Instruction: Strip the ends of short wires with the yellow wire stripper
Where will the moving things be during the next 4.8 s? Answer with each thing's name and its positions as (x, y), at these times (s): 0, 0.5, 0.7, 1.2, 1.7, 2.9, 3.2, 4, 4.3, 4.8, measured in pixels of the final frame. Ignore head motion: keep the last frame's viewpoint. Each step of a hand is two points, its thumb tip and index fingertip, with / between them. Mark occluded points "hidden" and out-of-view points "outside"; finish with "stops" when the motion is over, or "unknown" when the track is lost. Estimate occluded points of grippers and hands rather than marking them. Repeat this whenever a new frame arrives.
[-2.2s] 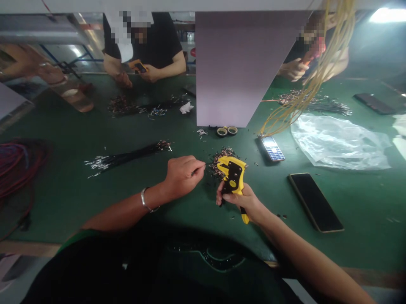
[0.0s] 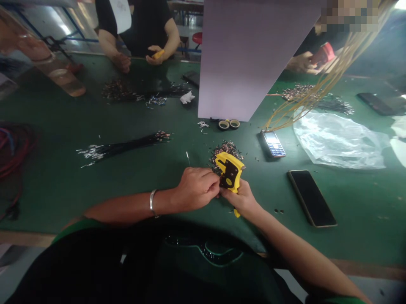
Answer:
yellow wire stripper: (230, 174) (229, 175) (228, 175) (228, 173) (228, 168) (236, 175) (236, 178) stops
short black wire with white tip: (193, 170) (194, 170) (193, 170) (201, 171) (203, 165) (192, 147) stops
left hand: (216, 179)/(214, 188) (217, 180)/(215, 187) (217, 179)/(216, 187) (217, 176)/(220, 180) (213, 173)/(213, 175) (203, 157)/(207, 160) stops
right hand: (216, 190)/(219, 189) (217, 188)/(224, 192) (217, 188)/(225, 193) (218, 185)/(225, 190) (219, 182)/(226, 184) (230, 199)/(224, 193) (229, 201)/(225, 195) (229, 200)/(225, 196) (228, 200)/(226, 197) (226, 199)/(227, 199)

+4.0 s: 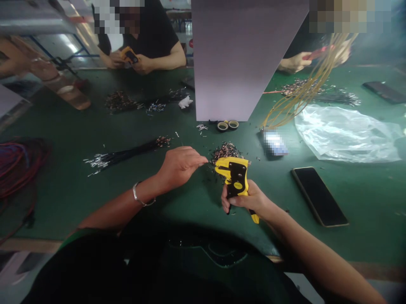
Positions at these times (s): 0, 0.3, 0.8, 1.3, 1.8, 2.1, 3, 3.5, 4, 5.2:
short black wire with white tip: (190, 152) (190, 152) (190, 152) (190, 153) (191, 152) (189, 152) (184, 150) (185, 152) (186, 162) (192, 172)
left hand: (202, 161)/(207, 164) (202, 161)/(207, 164) (203, 161)/(207, 163) (203, 162)/(207, 163) (203, 161)/(207, 163) (203, 159)/(206, 161) (198, 156)/(203, 158) (196, 159)/(201, 162) (203, 168)/(199, 176) (213, 183)/(208, 186)
right hand: (229, 202)/(225, 198) (227, 203)/(226, 199) (225, 202)/(227, 201) (223, 202)/(228, 202) (219, 198)/(225, 197) (219, 198)/(224, 196) (223, 197)/(223, 192) (226, 202)/(220, 187) (225, 202)/(218, 181) (224, 200)/(220, 188)

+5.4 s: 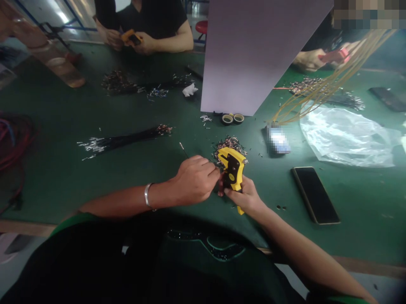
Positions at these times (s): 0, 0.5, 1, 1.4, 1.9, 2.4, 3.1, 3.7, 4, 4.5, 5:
yellow wire stripper: (233, 171) (231, 169) (232, 167) (233, 163) (244, 168) (241, 171) (241, 173) (241, 174) (240, 174) (235, 176) (231, 175)
short black wire with white tip: (195, 163) (196, 164) (197, 161) (197, 155) (192, 145) (194, 147) stops
left hand: (219, 176)/(213, 178) (217, 176)/(212, 178) (215, 171)/(213, 173) (210, 165)/(210, 167) (204, 149)/(206, 152) (207, 153)/(211, 155) (210, 154)/(214, 158) (210, 156)/(215, 160) (209, 156)/(215, 160) (209, 155)/(214, 158) (208, 154)/(213, 157)
right hand: (224, 191)/(223, 183) (221, 186)/(223, 185) (219, 182)/(221, 179) (220, 179)/(223, 176) (235, 194)/(228, 179) (234, 199)/(226, 185) (234, 200)/(226, 188) (233, 201)/(227, 190) (231, 200)/(228, 192) (226, 196)/(226, 192) (222, 196)/(223, 190)

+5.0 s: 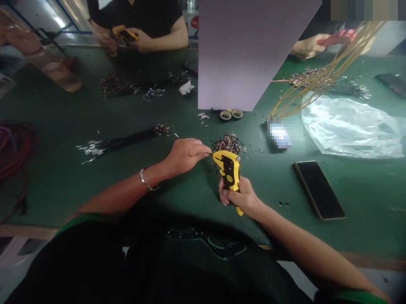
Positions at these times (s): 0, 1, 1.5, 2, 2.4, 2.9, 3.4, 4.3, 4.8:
yellow wire stripper: (230, 173) (236, 167) (235, 170) (235, 170) (235, 170) (235, 171) (236, 173) (233, 174) (232, 172)
short black wire with white tip: (193, 147) (190, 144) (192, 144) (194, 153) (196, 155) (197, 155) (197, 157) (197, 156) (196, 152)
left hand: (206, 152)/(211, 155) (207, 150)/(210, 152) (208, 150)/(210, 152) (211, 153)/(213, 155) (212, 154)/(214, 156) (212, 155)/(215, 157) (213, 156)/(214, 161) (213, 158)/(215, 160) (210, 154)/(213, 156)
right hand: (222, 194)/(223, 188) (228, 193)/(225, 182) (229, 196)/(222, 183) (229, 198)/(220, 183) (228, 199)/(219, 184) (228, 199)/(218, 184) (226, 198)/(219, 186) (223, 196)/(223, 193) (224, 193)/(224, 188)

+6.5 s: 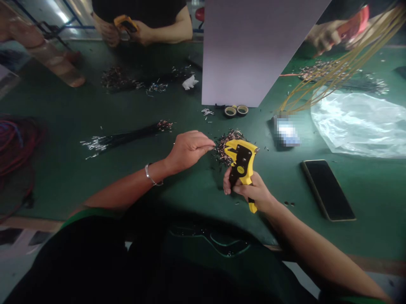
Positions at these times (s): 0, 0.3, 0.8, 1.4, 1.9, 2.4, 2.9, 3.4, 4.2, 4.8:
yellow wire stripper: (242, 165) (241, 164) (236, 166) (238, 165) (239, 165) (239, 167) (238, 168) (239, 169) (236, 170) (242, 167)
right hand: (233, 190)/(228, 177) (231, 190)/(226, 175) (230, 195)/(222, 174) (233, 190)/(221, 170) (233, 193)/(221, 171) (232, 193)/(222, 173) (230, 192)/(222, 175) (228, 190)/(225, 180) (227, 192)/(228, 187) (229, 187)/(231, 182)

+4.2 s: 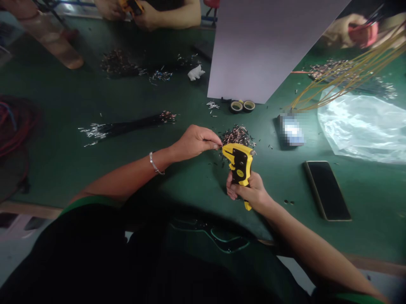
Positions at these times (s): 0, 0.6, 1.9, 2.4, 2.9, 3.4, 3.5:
right hand: (230, 187)/(231, 183) (231, 182)/(233, 177) (237, 195)/(230, 181) (235, 195)/(229, 183) (233, 191)/(230, 185) (229, 190)/(230, 185) (228, 190)/(230, 186)

